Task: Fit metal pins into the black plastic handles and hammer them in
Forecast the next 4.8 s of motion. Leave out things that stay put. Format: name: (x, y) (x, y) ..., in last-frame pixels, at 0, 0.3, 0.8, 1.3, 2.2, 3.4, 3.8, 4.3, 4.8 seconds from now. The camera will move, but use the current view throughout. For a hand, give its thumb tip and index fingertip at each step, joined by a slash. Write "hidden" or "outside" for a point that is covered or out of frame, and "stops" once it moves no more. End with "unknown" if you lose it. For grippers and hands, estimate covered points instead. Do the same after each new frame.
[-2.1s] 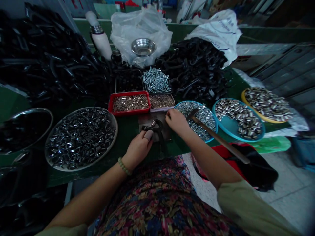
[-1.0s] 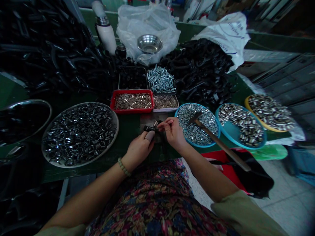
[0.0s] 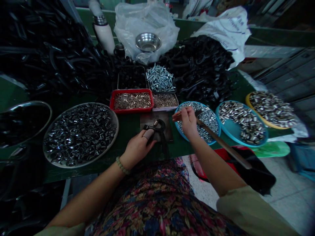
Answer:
wooden-handled hammer: (219, 140) (219, 140) (219, 140) (219, 140) (219, 140) (219, 140) (219, 140) (205, 126) (178, 119)
left hand: (152, 139)/(152, 132) (161, 101)/(161, 102) (163, 96)/(162, 97) (164, 96)/(163, 99) (152, 128)/(154, 126) (153, 133)/(155, 130) (153, 135)/(155, 127) (153, 139)/(157, 131) (153, 138)/(157, 132)
right hand: (179, 111)/(178, 114) (172, 106)/(175, 104) (167, 100)/(166, 100) (167, 99)/(166, 99) (158, 120)/(157, 120) (158, 120)/(158, 120) (161, 124)/(159, 124) (201, 124)/(205, 118) (174, 126)/(170, 116)

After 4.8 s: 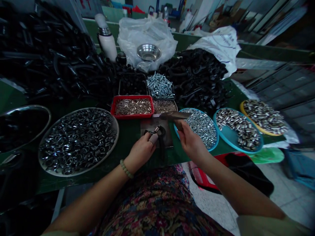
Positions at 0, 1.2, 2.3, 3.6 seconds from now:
wooden-handled hammer: (179, 125) (190, 130) (191, 137) (188, 140)
left hand: (154, 144)/(157, 138) (163, 105)/(162, 107) (159, 136)/(157, 135) (160, 133)/(161, 132)
right hand: (174, 132)/(170, 122) (187, 136)/(185, 125) (185, 142)/(183, 133) (183, 145)/(181, 135)

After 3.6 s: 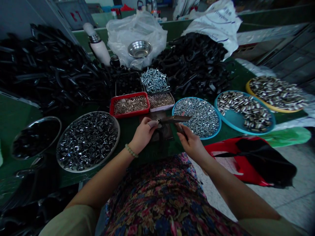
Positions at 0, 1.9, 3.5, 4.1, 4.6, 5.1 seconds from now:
wooden-handled hammer: (181, 128) (212, 134) stops
black brake lever assembly: (159, 128) (155, 129) (141, 126) hidden hidden (32, 166)
silver bolt: hidden hidden hidden hidden (153, 101) (168, 121)
left hand: (157, 126)/(158, 126) (50, 132)/(50, 133) (141, 138)/(137, 128) unknown
right hand: (179, 134)/(176, 125) (166, 133)/(175, 135) (140, 136)/(138, 131) (160, 83)/(161, 84) (150, 103)/(153, 102) (166, 124)/(167, 122)

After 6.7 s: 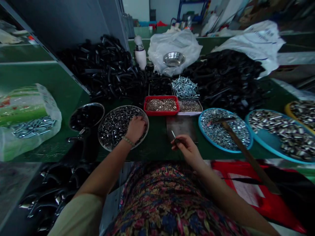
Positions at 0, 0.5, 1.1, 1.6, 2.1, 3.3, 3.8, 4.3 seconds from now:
black plastic lever handle: hidden hidden hidden hidden hidden hidden (176, 126) (190, 137)
silver bolt: (174, 135) (185, 152) (246, 152) (216, 140) (212, 140) (197, 127) (192, 130) (197, 141)
small black plastic knob: (177, 142) (190, 161) (252, 156) (221, 149) (220, 147) (203, 133) (195, 137) (200, 148)
left hand: (144, 125)/(145, 126) (181, 145)/(176, 134) (226, 133)/(227, 133) (215, 136)/(214, 133) (206, 140)/(208, 145) (126, 88)/(119, 83) (186, 123)/(179, 118) (200, 141)/(195, 131)
right hand: (177, 141)/(176, 138) (194, 165)/(185, 160) (252, 158)/(251, 151) (223, 151)/(217, 144) (222, 148)/(211, 141) (207, 134)/(203, 131) (199, 140)/(192, 133) (202, 150)/(196, 146)

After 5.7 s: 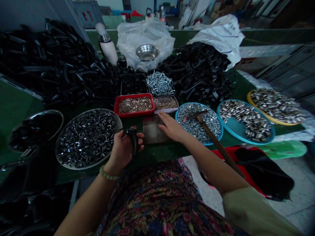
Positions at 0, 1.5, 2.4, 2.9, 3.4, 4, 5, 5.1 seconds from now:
wooden-handled hammer: (218, 144) (218, 144) (193, 121) (190, 120) (228, 135) stops
black plastic lever handle: (133, 138) (157, 131) (158, 130) (158, 133) (151, 119) (152, 124) (151, 128) (154, 125)
silver metal barrel: hidden hidden hidden hidden hidden (186, 122) (160, 126) (159, 126)
left hand: (128, 131)/(138, 128) (158, 137)/(158, 124) (159, 138)/(157, 123) (159, 137)/(163, 127) (155, 112)/(151, 107) (159, 123)/(148, 113) (161, 129)/(159, 118) (164, 130)/(164, 125)
right hand: (158, 126)/(156, 116) (162, 124)/(162, 126) (191, 125)/(189, 120) (186, 124)/(184, 118) (250, 131)/(252, 131) (184, 123)/(182, 118) (162, 126)/(158, 126) (163, 124)/(157, 124)

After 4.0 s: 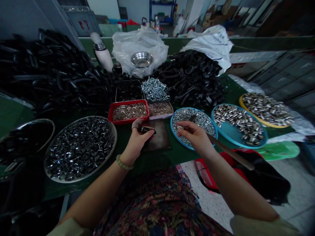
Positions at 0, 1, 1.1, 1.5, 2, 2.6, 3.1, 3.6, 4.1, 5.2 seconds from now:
wooden-handled hammer: (220, 146) (220, 146) (220, 146) (220, 146) (220, 146) (220, 146) (220, 146) (220, 146) (220, 146) (199, 129)
black plastic lever handle: (146, 131) (145, 135) (148, 133) (145, 130) (150, 147) (143, 155) (136, 141) (146, 140) (146, 140) (153, 138)
black plastic handle bracket: hidden hidden hidden hidden (166, 140) (173, 157) (155, 134) (151, 129) (151, 129) (158, 130)
silver metal barrel: (180, 128) (154, 133) (154, 133) (149, 126) (149, 129) (150, 138) (148, 136) (160, 134) stops
left hand: (153, 130)/(142, 120) (154, 137)/(152, 125) (158, 138)/(158, 132) (149, 130)/(148, 126) (152, 132)/(152, 132) (152, 142)/(148, 142) (144, 139)/(144, 126) (133, 109)/(137, 108) (135, 108)/(135, 106) (155, 131)/(161, 123)
right hand: (177, 130)/(176, 125) (155, 134)/(151, 134) (156, 132)/(150, 132) (178, 96)/(175, 97) (163, 125)/(161, 135) (152, 132)/(158, 141) (151, 113)/(148, 121) (138, 109)/(139, 110) (164, 129)/(164, 131) (197, 129)/(198, 125)

